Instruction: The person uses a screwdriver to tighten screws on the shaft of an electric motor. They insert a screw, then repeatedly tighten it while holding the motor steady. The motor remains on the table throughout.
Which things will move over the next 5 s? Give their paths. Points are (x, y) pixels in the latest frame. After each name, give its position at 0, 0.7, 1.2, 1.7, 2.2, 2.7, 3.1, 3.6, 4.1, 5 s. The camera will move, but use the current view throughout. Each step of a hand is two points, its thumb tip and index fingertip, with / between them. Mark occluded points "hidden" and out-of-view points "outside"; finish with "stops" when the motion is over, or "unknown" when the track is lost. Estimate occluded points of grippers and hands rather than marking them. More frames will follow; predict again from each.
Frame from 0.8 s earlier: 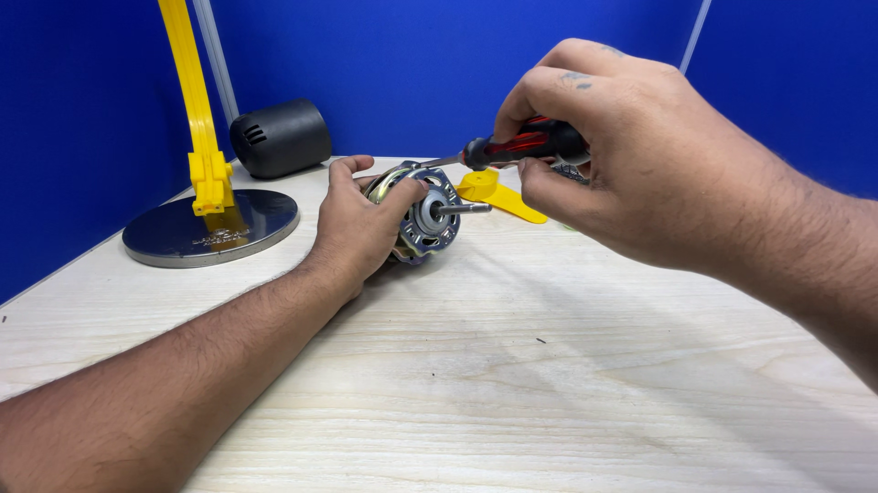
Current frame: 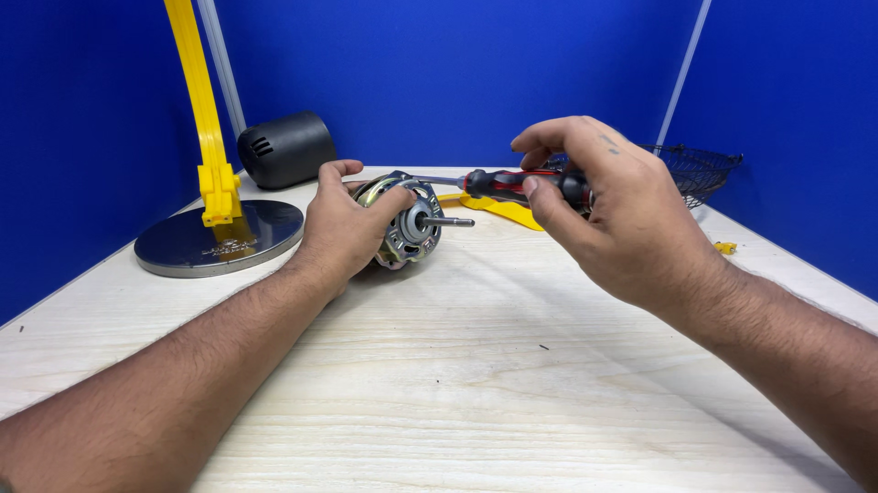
red and black screwdriver: (505, 185) (520, 187) stops
left hand: (407, 200)/(356, 168) (413, 194)/(387, 172) stops
right hand: (530, 175)/(521, 152) (571, 180)/(563, 183) (554, 212)/(561, 178) (549, 217)/(557, 183) (574, 193)/(560, 194) (577, 173)/(554, 181) (553, 208)/(561, 178) (562, 198)/(571, 169) (567, 198)/(566, 191) (558, 205)/(565, 189)

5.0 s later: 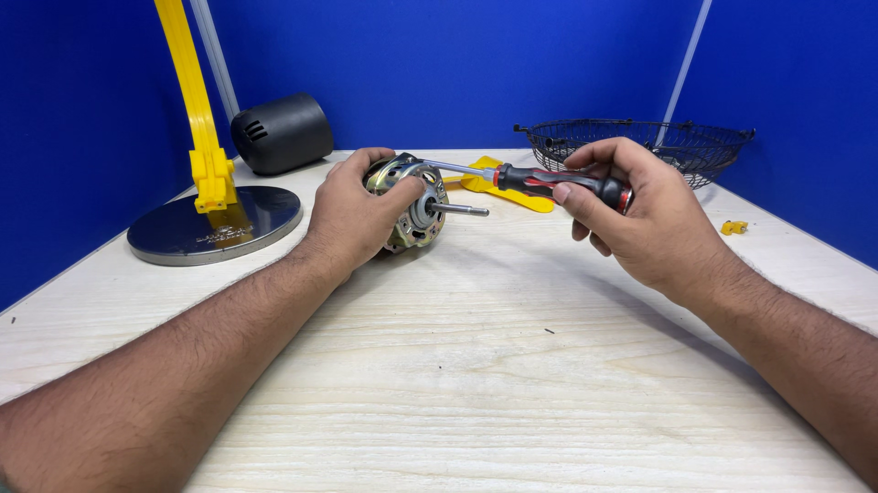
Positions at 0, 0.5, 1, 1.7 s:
right hand: (564, 192)/(571, 176) (600, 154)/(567, 168) (561, 191)/(571, 172) (573, 183)/(558, 198)

